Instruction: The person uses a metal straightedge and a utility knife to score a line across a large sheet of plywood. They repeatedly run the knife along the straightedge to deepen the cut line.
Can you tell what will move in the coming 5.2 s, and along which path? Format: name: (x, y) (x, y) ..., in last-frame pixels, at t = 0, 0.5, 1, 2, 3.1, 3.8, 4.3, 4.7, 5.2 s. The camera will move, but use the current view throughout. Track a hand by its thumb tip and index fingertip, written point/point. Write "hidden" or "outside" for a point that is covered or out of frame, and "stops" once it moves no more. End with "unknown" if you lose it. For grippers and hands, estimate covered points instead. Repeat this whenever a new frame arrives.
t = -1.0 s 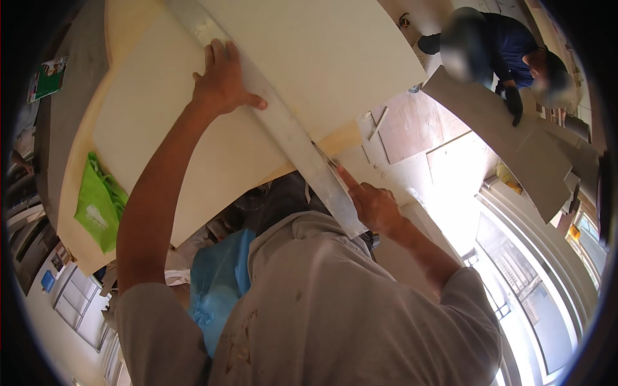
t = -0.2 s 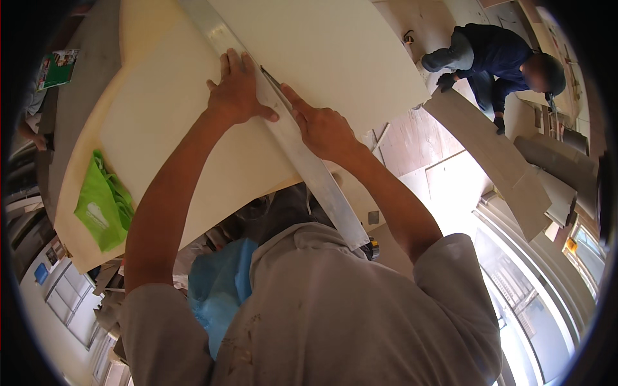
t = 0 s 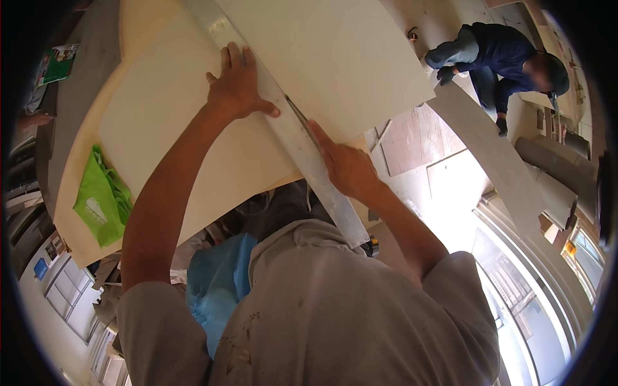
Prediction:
utility knife: (302, 119) (319, 113) (290, 100) (222, 2) outside (236, 23) (317, 141) (373, 161) outside
off-white sheet piece: (340, 60) (340, 60) (340, 60) (340, 60) (340, 60) (340, 60) (340, 60) (340, 60) (337, 28)
left hand: (273, 112)/(243, 48) (273, 114)/(243, 49) (272, 114)/(243, 48) (277, 120)/(246, 52) (279, 120)/(249, 55) (277, 117)/(248, 49) (272, 110)/(243, 45) (272, 112)/(242, 47) (286, 113)/(257, 47)
right hand: (322, 153)/(315, 121) (337, 149)/(332, 115) (309, 132)/(301, 101) (235, 17)/outside (220, 6)/outside (249, 37)/(244, 18) (337, 171)/(330, 140) (374, 184)/(383, 156) (392, 13)/outside

